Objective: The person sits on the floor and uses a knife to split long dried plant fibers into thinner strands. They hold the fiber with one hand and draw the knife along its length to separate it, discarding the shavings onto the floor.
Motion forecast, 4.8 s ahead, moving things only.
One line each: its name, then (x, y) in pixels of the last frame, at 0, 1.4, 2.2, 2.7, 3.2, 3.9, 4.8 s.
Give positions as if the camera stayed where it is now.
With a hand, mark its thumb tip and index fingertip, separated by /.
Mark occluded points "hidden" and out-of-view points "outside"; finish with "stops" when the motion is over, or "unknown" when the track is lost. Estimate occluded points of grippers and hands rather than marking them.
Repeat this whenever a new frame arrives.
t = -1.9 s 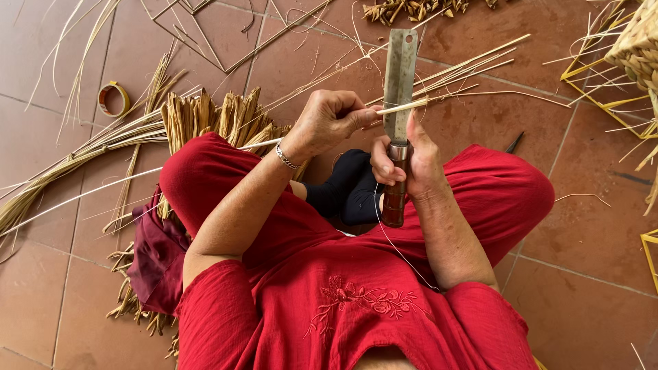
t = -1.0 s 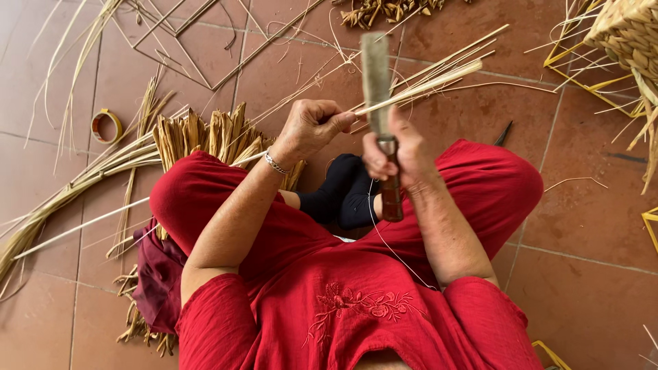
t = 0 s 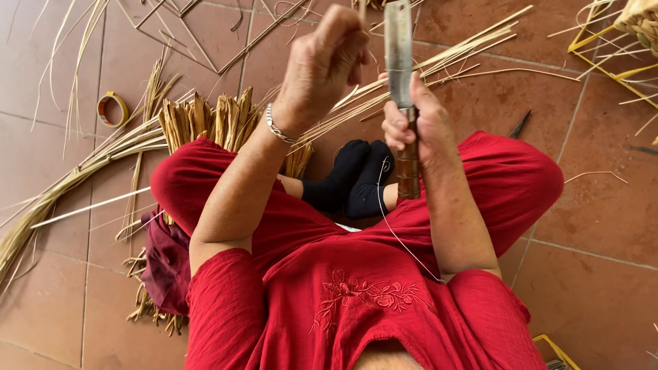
wooden-handled knife: (404, 101) (360, 105) (425, 56) (417, 50) (347, 90) (357, 87) (368, 85)
long pale fiber strip: (362, 90) (392, 36) (316, 52) (301, 56) (315, 73) (326, 72) (318, 79)
left hand: (364, 36)/(363, 36) outside outside unknown
right hand: (421, 74)/(386, 79) (364, 71)/(348, 79) (443, 24)/(405, 31) (440, 19)/(396, 21) (351, 59)/(325, 67) (370, 57)/(331, 67) (377, 54)/(345, 65)

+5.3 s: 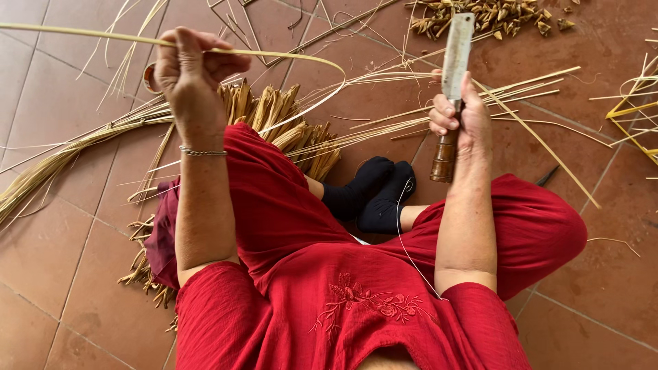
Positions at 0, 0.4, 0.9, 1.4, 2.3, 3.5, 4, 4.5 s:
wooden-handled knife: (452, 97) (456, 90) (366, 123) (387, 109) (376, 112) (428, 97) (388, 102) (369, 115)
long pale fiber strip: (344, 82) (347, 86) (372, 87) (373, 86) (370, 88) (372, 78) (371, 77) (390, 69)
left hand: (180, 31)/(205, 40) (205, 18)/(232, 24) (378, 21)/(385, 1) (342, 98)/(341, 96) (341, 95)/(336, 98) unknown
right hand: (472, 72)/(436, 76) (480, 72)/(435, 67) (375, 97)/(358, 108) (401, 86)/(361, 84) (389, 89)/(354, 89) (445, 67)/(411, 68) (412, 73)/(374, 67) (381, 89)/(359, 101)

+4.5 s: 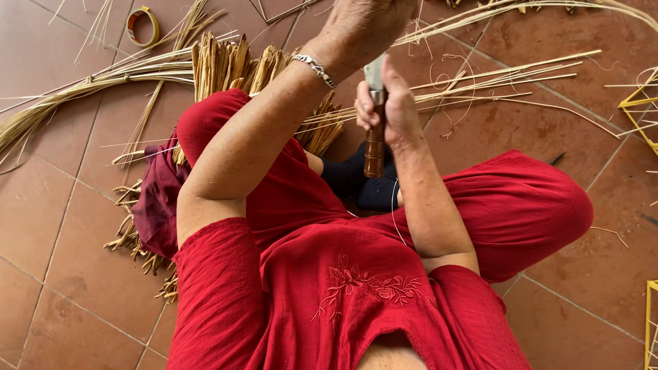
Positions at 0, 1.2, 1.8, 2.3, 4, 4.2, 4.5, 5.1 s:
wooden-handled knife: (377, 90) (397, 72) (413, 70) (408, 71) (343, 132) (376, 97) (401, 99) (456, 105)
long pale fiber strip: (406, 39) (399, 40) (408, 36) (413, 36) hidden outside (317, 14) (362, 57)
left hand: outside/(417, 7) (349, 50)/(345, 52) (329, 55)/(323, 58) (334, 59)/(330, 66) unknown
right hand: (394, 61)/(368, 73) (419, 48)/(368, 45) (439, 42)/(384, 32) (430, 44)/(382, 38) (333, 90)/(324, 96) (380, 72)/(355, 71) (409, 78)/(377, 77) (472, 83)/(450, 78)

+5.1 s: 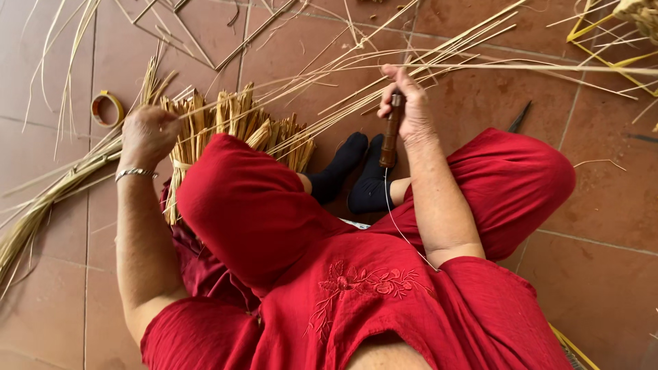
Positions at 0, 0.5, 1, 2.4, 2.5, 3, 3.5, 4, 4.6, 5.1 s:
wooden-handled knife: (398, 92) (413, 98) (421, 101) (493, 71) (503, 67) (405, 82) (489, 74) (534, 76) (606, 80) (581, 81)
long pale fiber strip: (298, 78) (289, 87) (316, 83) (351, 46) (351, 49) (390, 60) (401, 67) (395, 72) (391, 70) (343, 13)
left hand: (176, 121)/(175, 119) (237, 92)/(241, 95) (298, 91)/(297, 91) (308, 60)/(312, 49) (296, 61)/(294, 54) (381, 67)/(381, 60) (350, 72)/(345, 71) (319, 79)/(317, 75) (292, 76)/(294, 72) (317, 30)/(313, 27)
right hand: (403, 69)/(385, 70) (427, 73)/(408, 72) (434, 79)/(421, 75) (518, 62)/(494, 27) (524, 59)/(500, 27) (410, 83)/(398, 54) (493, 72)/(487, 50) (542, 74)/(538, 60) (613, 71)/(606, 61) (596, 69)/(588, 43)

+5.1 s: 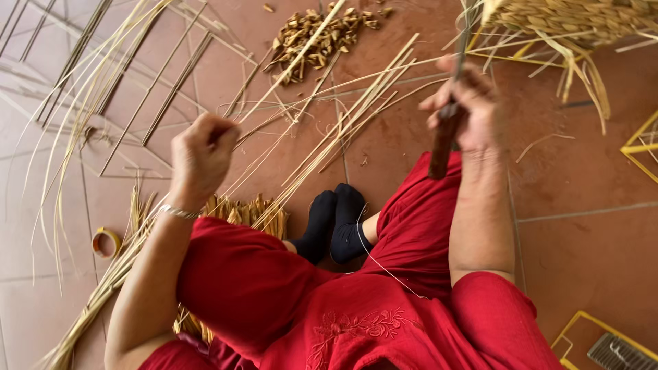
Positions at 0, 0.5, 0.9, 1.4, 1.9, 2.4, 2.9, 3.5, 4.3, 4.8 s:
wooden-handled knife: (454, 88) (302, 142) (321, 130) (356, 104) (309, 143) (329, 126) (366, 102) (330, 119) (373, 95) (333, 131)
long pale fiber strip: (252, 109) (290, 109) (286, 126) (282, 135) (289, 135) (289, 141) (274, 150) (289, 140) (278, 148) (279, 134)
left hand: (236, 128)/(233, 126) (276, 130)/(277, 117) (279, 135)/(277, 136) (261, 153)/(263, 152) (291, 144)/(287, 138) (286, 149)/(281, 149) (266, 159)/(268, 161) (286, 149)/(284, 145) (271, 152)/(276, 155) (277, 138)/(277, 138)
right hand: (458, 77)/(445, 61) (295, 136)/(290, 115) (315, 122)/(313, 108) (356, 97)/(350, 82) (306, 140)/(309, 126) (328, 121)/(329, 112) (368, 94)/(365, 86) (328, 114)/(331, 109) (377, 92)/(375, 87) (333, 126)/(321, 104)

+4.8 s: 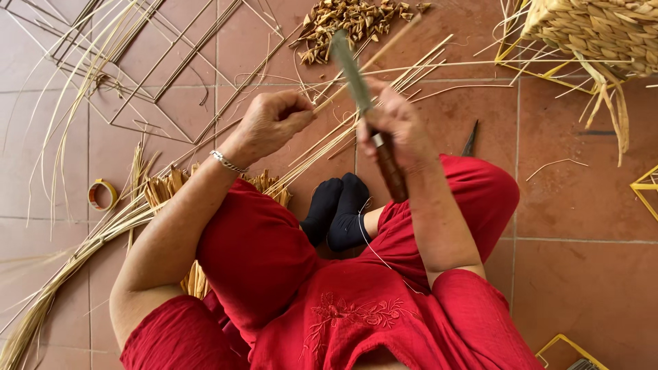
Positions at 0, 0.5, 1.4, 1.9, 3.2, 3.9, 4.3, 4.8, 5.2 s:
wooden-handled knife: (370, 117) (410, 92) (352, 124) (352, 123) (368, 112) (352, 122) (355, 118) (348, 122) (366, 108)
long pale fiber strip: (314, 112) (316, 115) (329, 111) (330, 111) (328, 104) (318, 111) (308, 119) (303, 119) (293, 122)
left hand: (311, 115)/(310, 116) (309, 120)/(309, 119) (325, 118)/(323, 116) (327, 117)/(325, 112) (320, 111)/(325, 115) (312, 118)/(318, 119) (298, 126)/(304, 127) (293, 127)/(302, 126) (282, 132)/(288, 130)
right hand: (373, 112)/(362, 88) (414, 83)/(413, 65) (350, 116)/(348, 102) (352, 118)/(353, 103) (373, 105)/(364, 81) (349, 114)/(342, 97) (357, 109)/(352, 92) (347, 115)/(338, 93) (367, 97)/(361, 84)

